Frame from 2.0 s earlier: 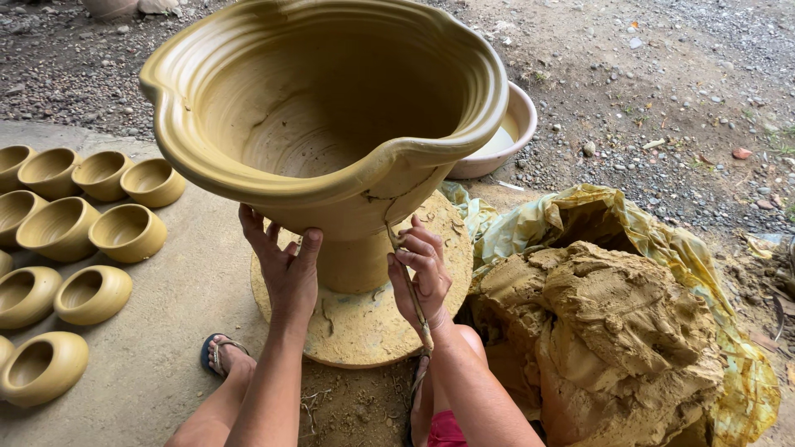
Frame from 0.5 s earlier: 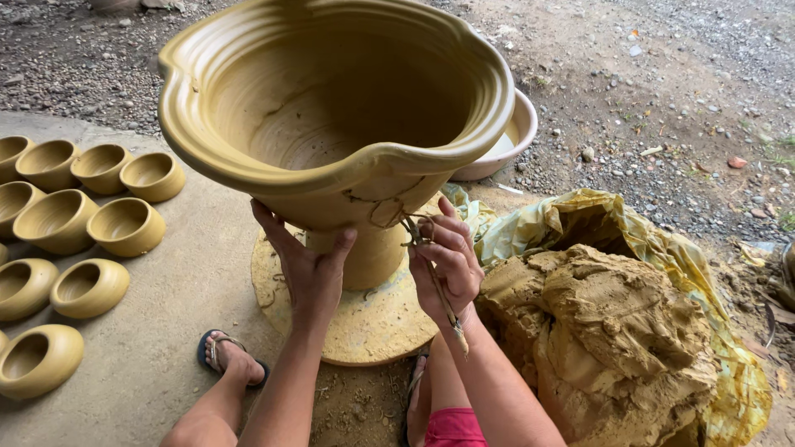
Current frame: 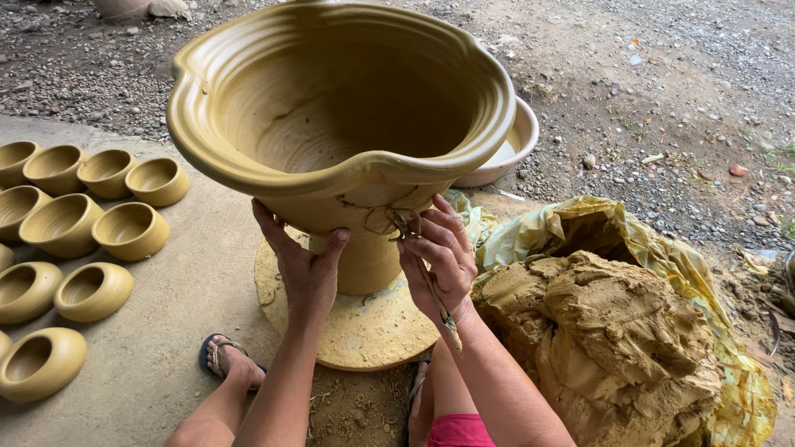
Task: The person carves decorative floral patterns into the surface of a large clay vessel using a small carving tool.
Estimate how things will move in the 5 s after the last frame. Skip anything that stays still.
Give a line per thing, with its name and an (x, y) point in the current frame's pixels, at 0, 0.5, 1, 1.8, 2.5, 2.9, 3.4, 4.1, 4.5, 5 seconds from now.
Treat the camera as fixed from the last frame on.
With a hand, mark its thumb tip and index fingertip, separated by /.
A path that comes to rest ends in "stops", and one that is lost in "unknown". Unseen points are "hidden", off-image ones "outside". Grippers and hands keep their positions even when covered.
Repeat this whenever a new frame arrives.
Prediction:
thin wooden carving tool: (429, 281) (437, 280) (454, 286) (451, 273) (448, 277) (487, 259) (549, 259) (428, 315) (423, 301) (436, 289)
left hand: (351, 231)/(255, 196) (340, 230)/(249, 191) (339, 234)/(243, 190) (337, 230)/(246, 188) (327, 235)/(242, 185) (329, 234)/(241, 183) (328, 236)/(246, 193) (309, 243)/(242, 215) (320, 235)/(234, 201) (346, 240)/(231, 176)
right hand: (398, 239)/(409, 239) (408, 241)/(414, 241) (427, 245)/(431, 246) (427, 236)/(436, 237) (405, 236)/(410, 234) (436, 218)/(442, 219) (499, 201)/(505, 204) (397, 273)/(408, 272) (403, 250)/(410, 249) (423, 238)/(430, 239)

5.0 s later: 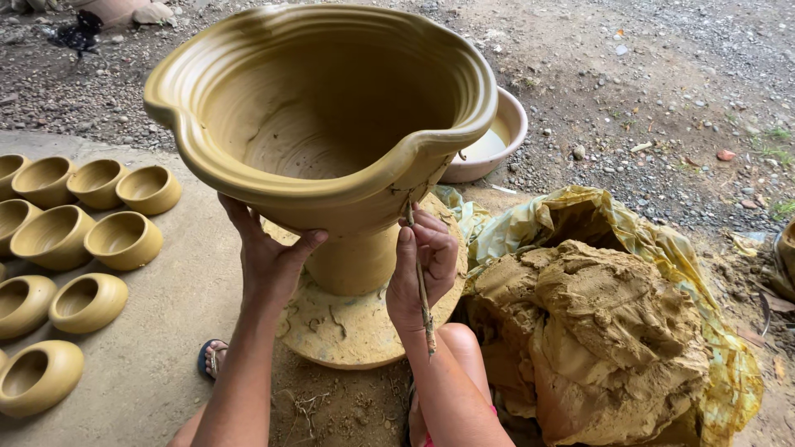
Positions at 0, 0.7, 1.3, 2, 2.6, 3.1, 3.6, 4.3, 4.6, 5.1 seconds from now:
thin wooden carving tool: (421, 281) (395, 300) (431, 274) (397, 296) (442, 283) (457, 308) (450, 274) (416, 314) (422, 374) (445, 401)
left hand: (331, 237)/(215, 179) (346, 235)/(225, 200) (347, 235)/(227, 203) (350, 232)/(229, 199) (335, 235)/(232, 210) (276, 248)/(258, 250) (340, 235)/(242, 205) (332, 238)/(244, 220) (361, 305)/(364, 296) (373, 362)/(374, 343)
right hand: (406, 231)/(413, 232) (384, 248)/(389, 256) (414, 225)/(426, 225) (382, 249)/(388, 253) (424, 235)/(429, 238) (426, 249)/(431, 257) (431, 217)/(437, 219) (373, 264)/(384, 269) (375, 336)/(386, 332) (408, 386)/(426, 384)

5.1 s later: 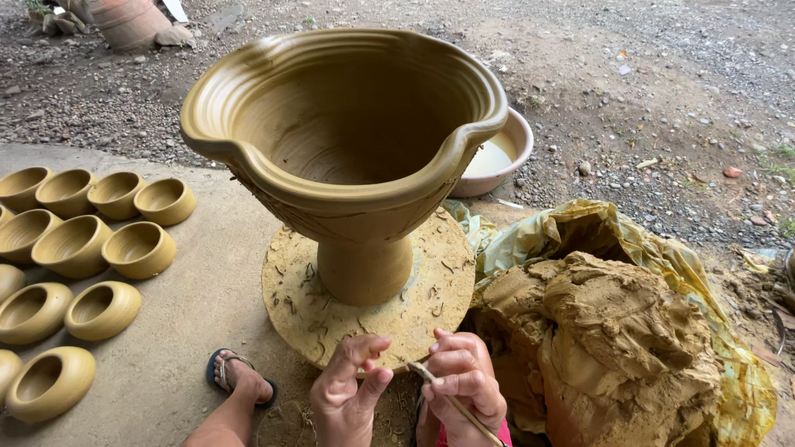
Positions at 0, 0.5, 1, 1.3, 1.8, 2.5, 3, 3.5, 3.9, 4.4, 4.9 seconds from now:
thin wooden carving tool: (455, 404) (480, 394) (480, 285) (471, 270) (454, 275) (458, 277) (441, 297) (442, 299) (461, 279) (448, 277) (451, 282)
left hand: (385, 366)/(385, 348) (396, 345)/(413, 362) (312, 245)/(258, 234) (321, 243)/(266, 203) (327, 243)/(267, 208) (364, 254)/(269, 218) (357, 248)/(269, 216) (353, 247)/(266, 212) (368, 244)/(267, 215) (354, 243)/(261, 212) (364, 242)/(267, 217)
right hand: (419, 389)/(436, 387) (442, 377)/(449, 372) (459, 234)/(468, 232) (450, 220)/(455, 220) (433, 222)/(436, 227) (441, 232)/(449, 232) (418, 244)/(423, 247) (419, 247)/(424, 249) (439, 237)/(450, 238) (425, 237)/(433, 237) (425, 238)/(433, 237)

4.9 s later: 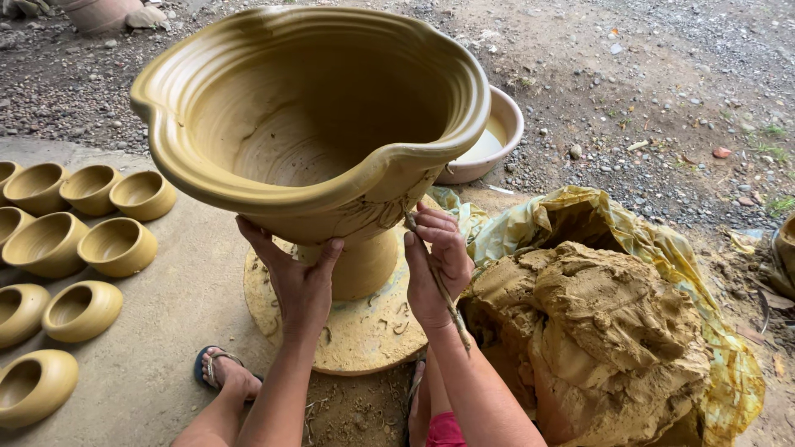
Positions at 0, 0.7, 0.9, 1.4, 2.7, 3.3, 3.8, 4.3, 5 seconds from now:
thin wooden carving tool: (437, 281) (446, 270) (444, 271) (442, 272) (411, 293) (405, 351) (484, 259) (504, 251) (411, 342)
left hand: (345, 239)/(239, 214) (342, 238)/(234, 210) (339, 236)/(233, 206) (333, 238)/(230, 202) (329, 237)/(227, 202) (317, 279)/(336, 297) (298, 233)/(243, 208) (300, 232)/(244, 207) (334, 284)/(335, 276)
right hand: (410, 234)/(418, 233) (412, 231)/(421, 228) (412, 230)/(420, 228) (412, 231)/(419, 230) (381, 244)/(389, 241) (359, 320)/(365, 321) (432, 220)/(444, 216) (458, 201)/(466, 199) (362, 312)/(367, 309)

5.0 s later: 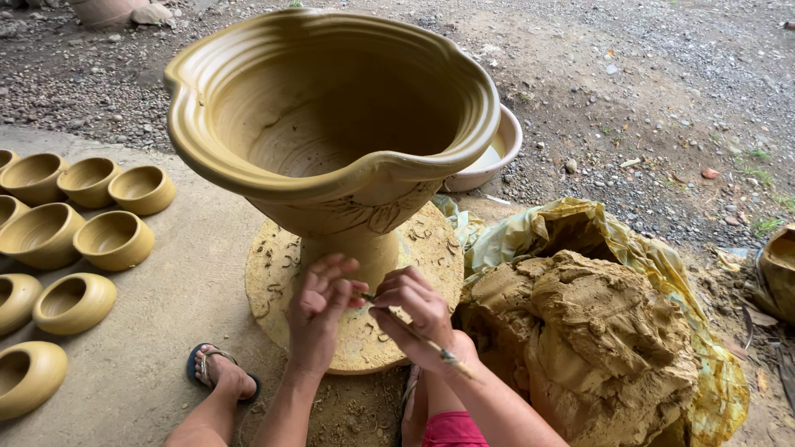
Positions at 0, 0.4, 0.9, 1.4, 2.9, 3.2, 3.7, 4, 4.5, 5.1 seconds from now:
thin wooden carving tool: (420, 337) (466, 288) (457, 271) (455, 269) (415, 292) (405, 330) (474, 277) (467, 258) (462, 251) (487, 261)
left hand: (345, 279)/(346, 271) (287, 237)/(223, 218) (331, 231)/(249, 198) (336, 231)/(253, 198) (335, 232)/(257, 201) (331, 294)/(333, 273) (309, 257)/(298, 249) (334, 237)/(258, 200) (326, 230)/(256, 198) (326, 231)/(257, 194)
right hand: (373, 306)/(379, 304) (431, 243)/(441, 243) (430, 222)/(441, 221) (433, 215)/(443, 216) (383, 241)/(388, 245) (350, 302)/(361, 297) (427, 250)/(433, 242) (418, 228)/(427, 224) (412, 223)/(421, 217) (441, 224)/(450, 223)

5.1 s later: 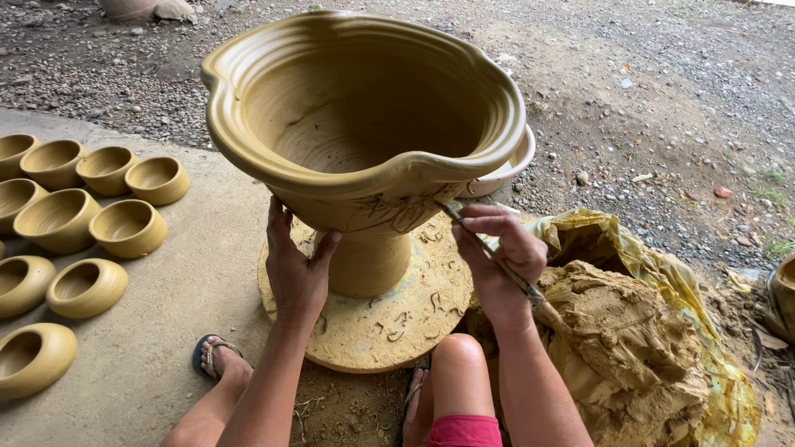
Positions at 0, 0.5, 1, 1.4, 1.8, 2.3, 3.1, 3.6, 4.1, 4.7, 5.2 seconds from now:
thin wooden carving tool: (503, 266) (456, 273) (447, 274) (449, 279) (446, 283) (401, 374) (425, 294) (429, 248) (456, 242) (468, 249) (501, 209)
left hand: (341, 230)/(275, 191) (339, 230)/(273, 193) (342, 231)/(275, 195) (343, 231)/(275, 196) (345, 231)/(275, 196) (343, 302)/(353, 287) (353, 284)/(353, 279) (373, 376)/(342, 338) (366, 374)/(340, 344) (356, 218)/(256, 183) (335, 213)/(245, 178)
right hand: (458, 227)/(467, 226) (437, 225)/(446, 230) (425, 224)/(436, 230) (424, 228)/(435, 236) (420, 235)/(432, 240) (359, 327)/(368, 326) (402, 245)/(412, 241) (404, 204)/(413, 213) (426, 199)/(438, 203) (432, 209)/(433, 225) (461, 193)/(476, 176)

